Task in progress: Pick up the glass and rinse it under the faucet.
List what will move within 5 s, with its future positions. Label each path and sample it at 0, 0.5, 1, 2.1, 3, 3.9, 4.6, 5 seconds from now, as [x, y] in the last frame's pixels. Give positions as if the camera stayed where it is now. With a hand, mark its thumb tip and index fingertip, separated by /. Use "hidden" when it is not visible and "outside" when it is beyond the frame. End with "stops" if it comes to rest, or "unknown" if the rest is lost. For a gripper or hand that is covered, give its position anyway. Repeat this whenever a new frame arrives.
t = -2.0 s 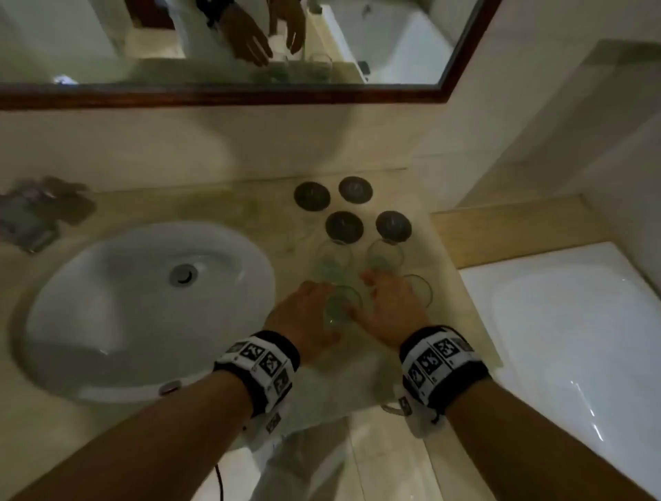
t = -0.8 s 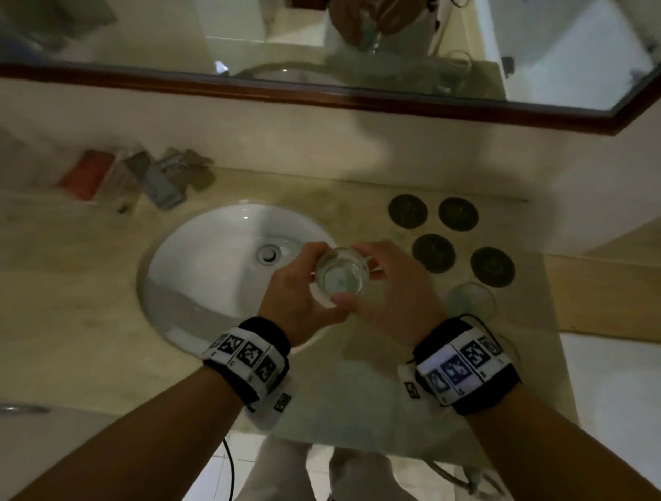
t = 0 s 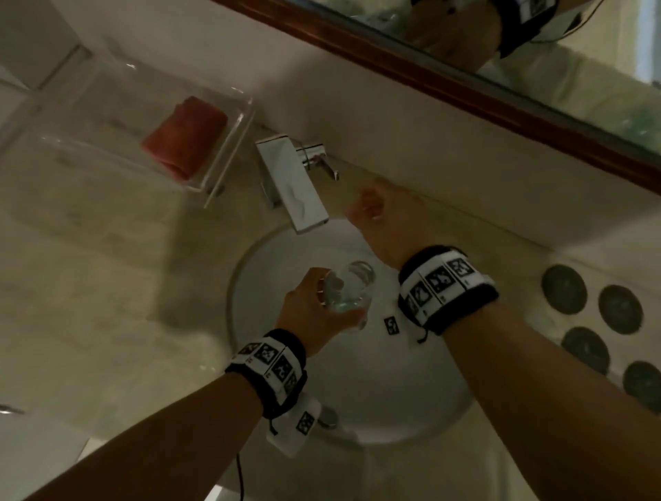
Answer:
clear drinking glass: [345, 290] [312, 255] [309, 257] [312, 257] [312, 248] [319, 284] [327, 295] [396, 341]
left hand: [365, 311]/[338, 280] [333, 273]/[303, 245] [332, 275]/[299, 247] [309, 248]/[314, 252] [331, 274]/[309, 235] [325, 250]/[318, 275] [338, 253]/[324, 291] [409, 311]/[396, 312]
right hand: [346, 202]/[354, 194] [336, 161]/[339, 171] [325, 275]/[314, 243] [307, 252]/[310, 242] [304, 262]/[307, 230] [316, 241]/[324, 271] [337, 259]/[339, 294] [411, 313]/[400, 352]

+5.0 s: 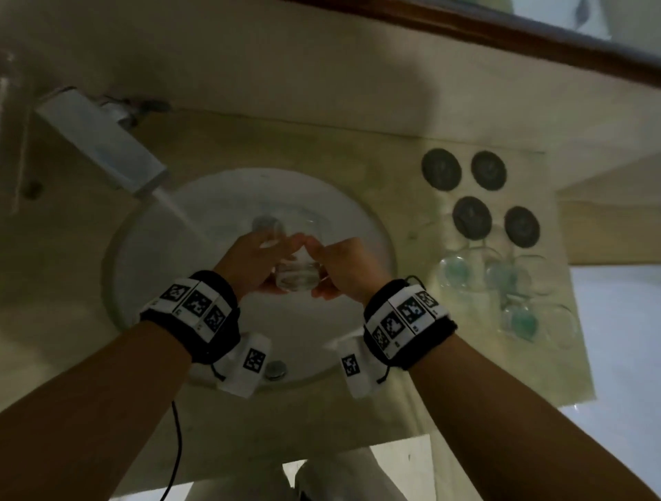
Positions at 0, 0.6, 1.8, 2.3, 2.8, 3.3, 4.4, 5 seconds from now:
clear drinking glass: [297, 270] [445, 321] [457, 318] stops
clear drinking glass: [468, 271] [468, 271] [209, 212] [179, 217] [185, 216] [210, 253] [197, 227] [195, 215]
left hand: [301, 236]/[296, 244] [444, 355]/[443, 292] [230, 238]/[193, 197] [198, 236]/[168, 201] [200, 232]/[159, 192] [183, 221]/[197, 250] [198, 227]/[183, 205] [204, 231]/[173, 194]
right hand: [305, 238]/[312, 279] [461, 278]/[500, 241] [181, 237]/[212, 180] [163, 241]/[171, 197] [192, 242]/[178, 193] [171, 215]/[204, 247] [167, 232]/[190, 205] [193, 239]/[191, 201]

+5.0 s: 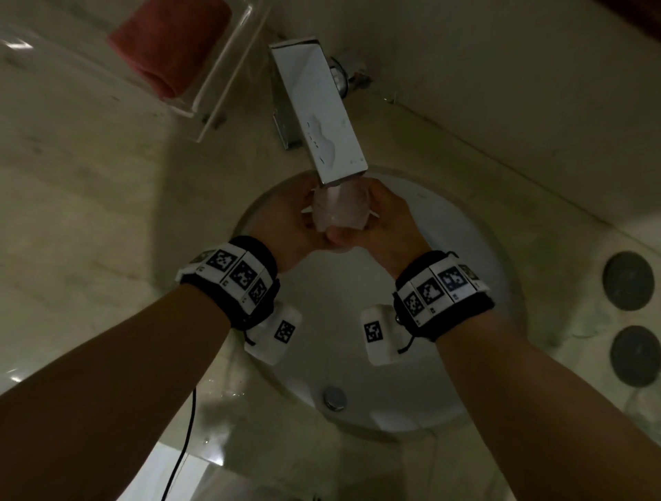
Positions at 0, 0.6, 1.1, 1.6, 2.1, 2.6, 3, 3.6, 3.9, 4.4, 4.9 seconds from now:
clear drinking glass: [340, 209] [342, 252] [396, 295] [514, 322] [581, 371] [584, 380] [593, 391] stops
clear drinking glass: [653, 449] [653, 449] [653, 449] [653, 449] [642, 438] [632, 428] outside [350, 223] [329, 206] [330, 208] [333, 229]
left hand: [348, 235]/[340, 185] [354, 209]/[338, 252] [439, 269]/[399, 298] [556, 374]/[548, 313] [613, 443]/[625, 377] [621, 458]/[637, 382] outside [366, 272]/[347, 214] [336, 237]/[325, 198] [338, 235]/[321, 187] [349, 233]/[330, 227]
right hand: [330, 235]/[345, 194] [356, 190]/[357, 237] [437, 253]/[413, 301] [572, 346]/[570, 328] outside [655, 470]/outside outside [332, 260]/[377, 194] [327, 235]/[352, 184] [320, 239]/[341, 187] [327, 215]/[331, 220]

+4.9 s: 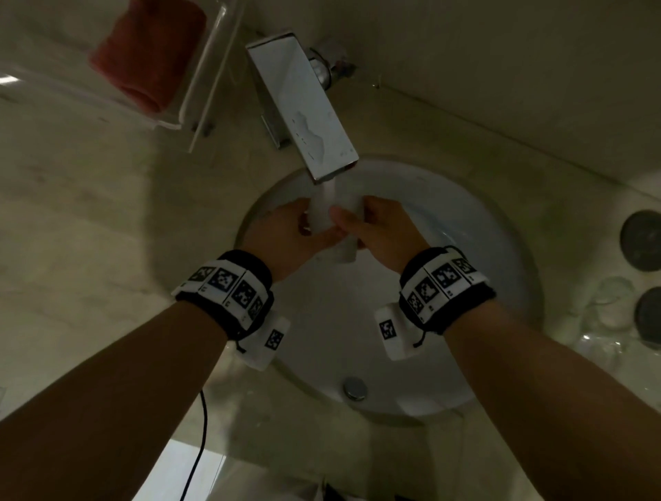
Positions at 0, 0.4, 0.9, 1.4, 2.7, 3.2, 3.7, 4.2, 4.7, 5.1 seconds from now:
clear drinking glass: [336, 222] [334, 245] [332, 216] [334, 203] [332, 229] [370, 277] [547, 322] outside outside outside
left hand: [350, 226]/[331, 221] [336, 211]/[329, 246] [346, 219]/[331, 202] [341, 218]/[329, 180] [327, 199]/[334, 215] [396, 246]/[367, 252] [639, 356]/[583, 292] outside outside outside
right hand: [326, 210]/[332, 214] [332, 195]/[341, 237] [328, 193]/[335, 196] [322, 230]/[340, 185] [335, 187]/[330, 222] [388, 232]/[379, 267] [625, 306]/[605, 310] outside outside outside

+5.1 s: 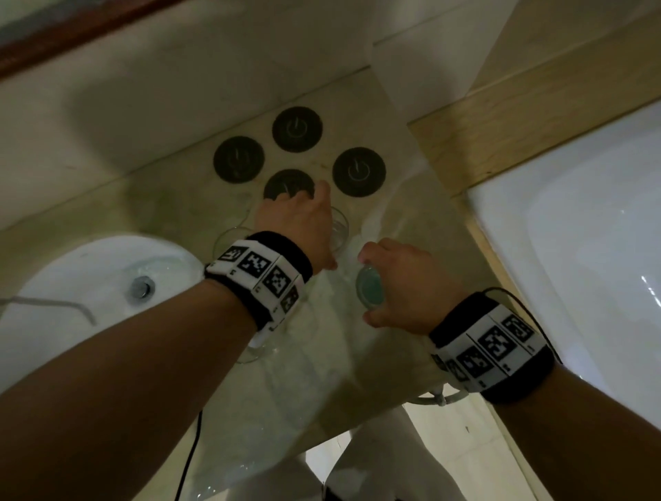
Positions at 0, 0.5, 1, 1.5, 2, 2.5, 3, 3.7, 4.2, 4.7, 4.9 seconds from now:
clear drinking glass: [332, 228] [297, 236] [255, 245] stops
clear drinking glass: [375, 286] [295, 235] outside [9, 336] [19, 328] [14, 325] [51, 349] [21, 335] [24, 332] [25, 332] [49, 348]
left hand: [339, 265]/[319, 188] [264, 262]/[242, 174] outside [15, 355]/outside [14, 349]/outside [7, 347]/outside outside/[37, 353] outside/[9, 335] [17, 351]/outside outside/[8, 329] outside/[28, 344]
right hand: [363, 320]/[361, 263] [256, 299]/[264, 208] outside outside [24, 352]/outside [10, 350]/outside outside/[63, 344] outside/[24, 333] [19, 340]/[6, 322] [8, 335]/[18, 321] outside/[52, 335]

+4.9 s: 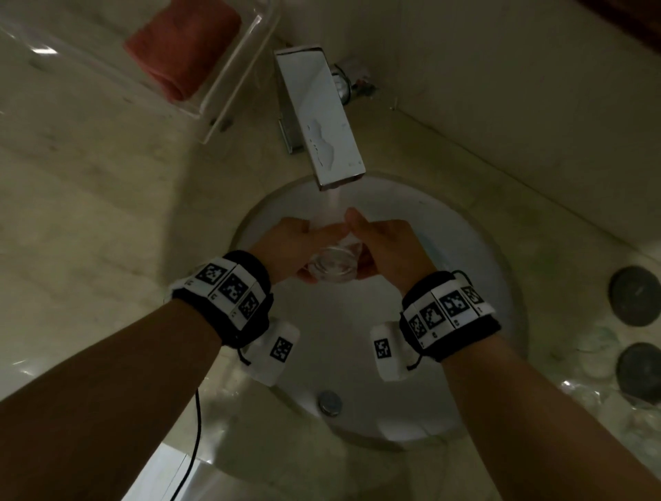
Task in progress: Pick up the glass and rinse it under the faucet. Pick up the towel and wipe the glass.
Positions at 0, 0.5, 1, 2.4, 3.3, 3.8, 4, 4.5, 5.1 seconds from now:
clear drinking glass: [335, 257] [331, 257] [320, 273] [435, 348] [386, 224] [417, 217] [422, 217] [476, 230] hidden
red towel: [184, 45] [184, 45] [184, 45] [184, 45] [184, 45] [204, 20] [198, 6] [370, 84] [633, 334]
left hand: [347, 223]/[341, 247] [343, 215]/[335, 241] [337, 232]/[323, 257] [474, 304]/[425, 315] [209, 29]/[223, 33] [221, 10]/[166, 13] [219, 1]/[205, 47] [409, 63]/[428, 22] unknown
right hand: [345, 211]/[345, 247] [365, 175]/[371, 206] [384, 118]/[391, 106] [458, 278]/[419, 305] [368, 254]/[422, 177] [422, 253]/[455, 167] [425, 251]/[458, 168] [474, 221]/[515, 172] unknown

